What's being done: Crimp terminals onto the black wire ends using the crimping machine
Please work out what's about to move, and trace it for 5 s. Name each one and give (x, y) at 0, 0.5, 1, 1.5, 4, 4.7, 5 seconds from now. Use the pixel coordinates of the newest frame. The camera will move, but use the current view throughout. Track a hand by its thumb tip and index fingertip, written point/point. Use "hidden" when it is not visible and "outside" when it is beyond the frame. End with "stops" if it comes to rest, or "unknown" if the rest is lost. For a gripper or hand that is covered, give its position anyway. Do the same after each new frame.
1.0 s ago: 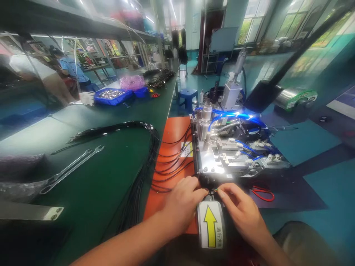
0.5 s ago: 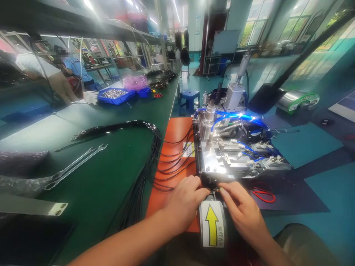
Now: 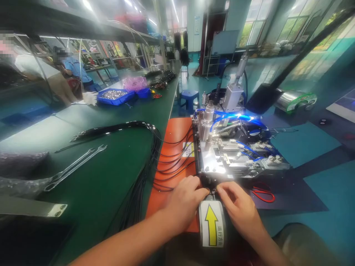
thin black cable: (160, 190) (161, 189) (160, 189) (160, 189) (168, 181) stops
thin black cable: hidden hidden hidden hidden (147, 202) (171, 193) (171, 192)
left hand: (205, 196)/(208, 194) (202, 197)/(208, 195) (199, 194)/(202, 197) (199, 192)/(202, 195) (153, 189)/(150, 191) (212, 208)/(211, 212) (211, 209)/(211, 211)
right hand: (219, 188)/(216, 192) (218, 187)/(217, 196) (218, 186)/(219, 197) (220, 188)/(219, 197) outside (232, 211)/(233, 192) (234, 215)/(232, 197)

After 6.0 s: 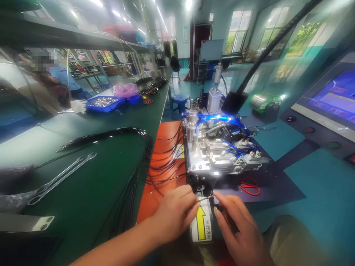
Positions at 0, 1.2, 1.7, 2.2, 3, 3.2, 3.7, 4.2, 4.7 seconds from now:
left hand: (199, 204)/(198, 209) (199, 207)/(198, 210) (199, 205)/(198, 209) (198, 204)/(197, 208) (199, 205)/(199, 209) (200, 206)/(199, 211) (196, 204)/(198, 203) (196, 199)/(199, 195) (191, 194)/(198, 191)
right hand: (220, 214)/(213, 196) (209, 197)/(207, 200) (209, 200)/(208, 204) (208, 199)/(207, 202) (205, 195)/(205, 202) (206, 194)/(205, 202) (213, 188)/(210, 194) (209, 187)/(210, 197) (206, 183)/(205, 191)

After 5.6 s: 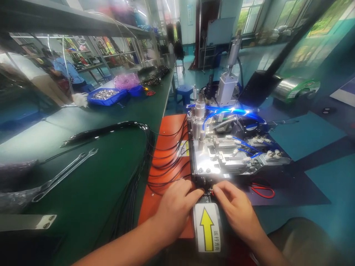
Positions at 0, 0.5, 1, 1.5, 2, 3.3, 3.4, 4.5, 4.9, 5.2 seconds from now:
right hand: (215, 187)/(213, 196) (214, 187)/(212, 195) (214, 187)/(212, 195) (215, 187)/(213, 195) (215, 187)/(213, 195) (215, 188)/(213, 196) (215, 189)/(213, 196) (215, 188)/(213, 196) (215, 188)/(213, 196) (215, 196)/(211, 198)

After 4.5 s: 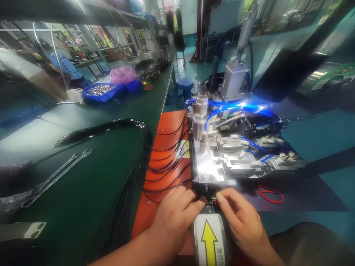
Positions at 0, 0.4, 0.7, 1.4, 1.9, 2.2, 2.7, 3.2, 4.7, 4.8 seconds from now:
right hand: (219, 197)/(216, 205) (218, 196)/(216, 204) (219, 206)/(214, 207) (218, 203)/(217, 206) (217, 204)/(217, 209) (218, 203)/(217, 208) (220, 201)/(219, 205) (220, 200)/(215, 196) (217, 195)/(215, 204) (218, 196)/(215, 204)

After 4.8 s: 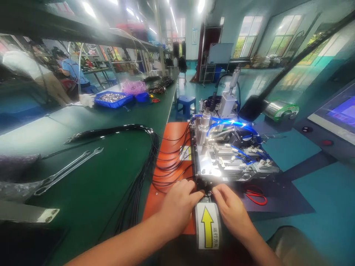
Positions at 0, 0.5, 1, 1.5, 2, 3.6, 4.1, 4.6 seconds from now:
thin black cable: (160, 191) (160, 190) (160, 191) (160, 190) (161, 191) (167, 185) (167, 185) hidden
thin black cable: hidden hidden hidden hidden hidden (142, 187) (140, 193) (169, 204)
left hand: (196, 198)/(203, 196) (194, 194)/(196, 198) (194, 194)/(197, 198) (193, 198)/(198, 199) (194, 201)/(197, 201) (142, 181)/(133, 187) (142, 183)/(135, 185) (177, 204)/(178, 202)
right hand: (214, 189)/(212, 197) (214, 188)/(212, 198) (214, 188)/(212, 198) (222, 192)/(219, 194) (213, 263)/(210, 263) unknown

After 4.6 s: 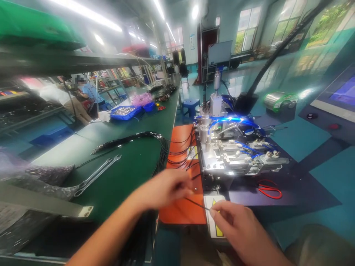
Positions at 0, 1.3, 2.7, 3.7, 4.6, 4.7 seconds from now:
thin black cable: (180, 196) (177, 189) stops
left hand: (187, 195)/(187, 194) (212, 199)/(217, 199) (212, 196)/(214, 196) (211, 197)/(213, 200) stops
right hand: (211, 214)/(212, 225) (224, 199)/(223, 202) (222, 191)/(222, 197) (226, 199)/(224, 203) (225, 204)/(225, 199) (229, 199)/(228, 200)

